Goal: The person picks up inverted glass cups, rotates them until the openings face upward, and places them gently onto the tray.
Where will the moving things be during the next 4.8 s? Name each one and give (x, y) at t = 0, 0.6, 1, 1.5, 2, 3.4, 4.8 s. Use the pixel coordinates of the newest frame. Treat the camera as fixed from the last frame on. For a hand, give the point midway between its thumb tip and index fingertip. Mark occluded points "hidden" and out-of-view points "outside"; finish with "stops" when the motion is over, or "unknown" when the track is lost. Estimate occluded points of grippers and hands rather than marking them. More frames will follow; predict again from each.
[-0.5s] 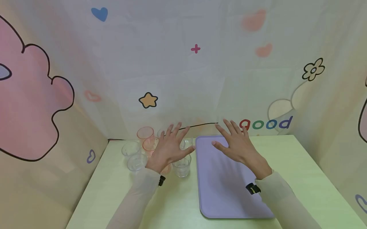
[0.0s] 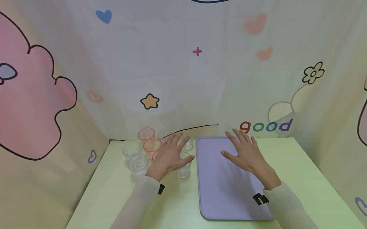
clear glass cup: (183, 167) (183, 167) (183, 167) (183, 167) (185, 166) (187, 162) (188, 153)
left hand: (193, 144) (193, 154) (192, 158) (191, 159) (190, 159) (190, 157) (189, 149)
right hand: (223, 140) (236, 150) (245, 158) (255, 168) (260, 171) stops

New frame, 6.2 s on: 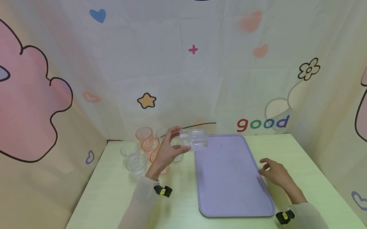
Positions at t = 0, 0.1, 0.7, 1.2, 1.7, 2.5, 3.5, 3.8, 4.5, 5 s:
clear glass cup: (193, 140) (193, 140) (196, 140) (200, 141) (204, 143) (208, 143) (220, 140) (222, 138) (224, 136) (222, 135)
left hand: (188, 136) (188, 136) (190, 137) (193, 138) (197, 139) (197, 140) (197, 158) (197, 164) (198, 171) (199, 172)
right hand: (256, 163) (254, 160) (236, 143) (217, 137) (211, 140) (213, 139) (221, 136) (221, 134) stops

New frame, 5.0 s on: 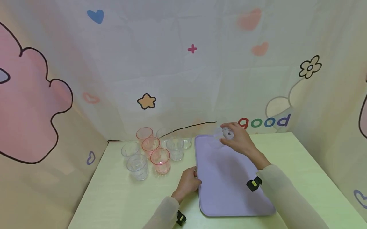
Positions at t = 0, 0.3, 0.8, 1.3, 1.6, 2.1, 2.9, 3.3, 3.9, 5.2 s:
clear glass cup: (222, 135) (220, 135) (214, 135) (208, 138) (205, 139) stops
right hand: (220, 132) (220, 131) (213, 132) (207, 135) (205, 135) (202, 133) (200, 131) (201, 129) (202, 130) (234, 148)

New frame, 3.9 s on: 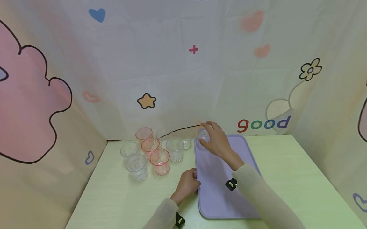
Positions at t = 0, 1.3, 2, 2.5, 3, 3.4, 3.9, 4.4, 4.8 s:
left hand: (199, 173) (198, 173) (198, 173) (198, 173) (199, 174) (199, 171) (197, 166) (186, 157) (176, 154)
right hand: (202, 131) (234, 150) (253, 162) (257, 168) stops

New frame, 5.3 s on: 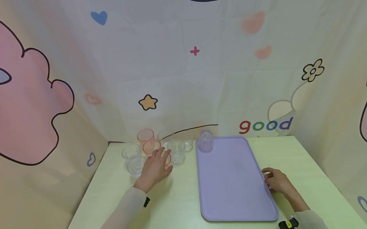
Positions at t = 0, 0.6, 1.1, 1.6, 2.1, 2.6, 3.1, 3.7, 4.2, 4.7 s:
pink glass cup: (163, 162) (164, 163) (164, 163) (165, 164) (166, 164) (168, 161) (173, 157) (180, 158) (188, 157) (192, 157)
left hand: (174, 155) (173, 155) (172, 157) (172, 159) (173, 158) (173, 154) (176, 151) (180, 151) (185, 151) (188, 150)

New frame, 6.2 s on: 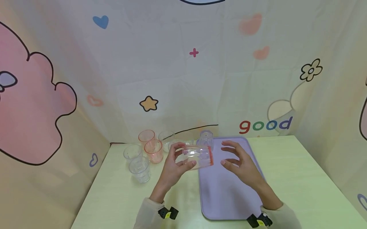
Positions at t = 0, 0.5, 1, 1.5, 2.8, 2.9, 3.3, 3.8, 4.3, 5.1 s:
pink glass cup: (197, 157) (202, 159) (204, 159) (203, 159) (220, 147) (222, 146) (226, 141) (229, 137) stops
left hand: (192, 150) (196, 152) (198, 152) (197, 152) (196, 158) (196, 160) (198, 166) (199, 170) (200, 173) (200, 174)
right hand: (222, 149) (211, 152) (208, 153) (208, 153) (222, 140) (223, 139) (226, 135) (229, 132) (229, 131) (227, 133)

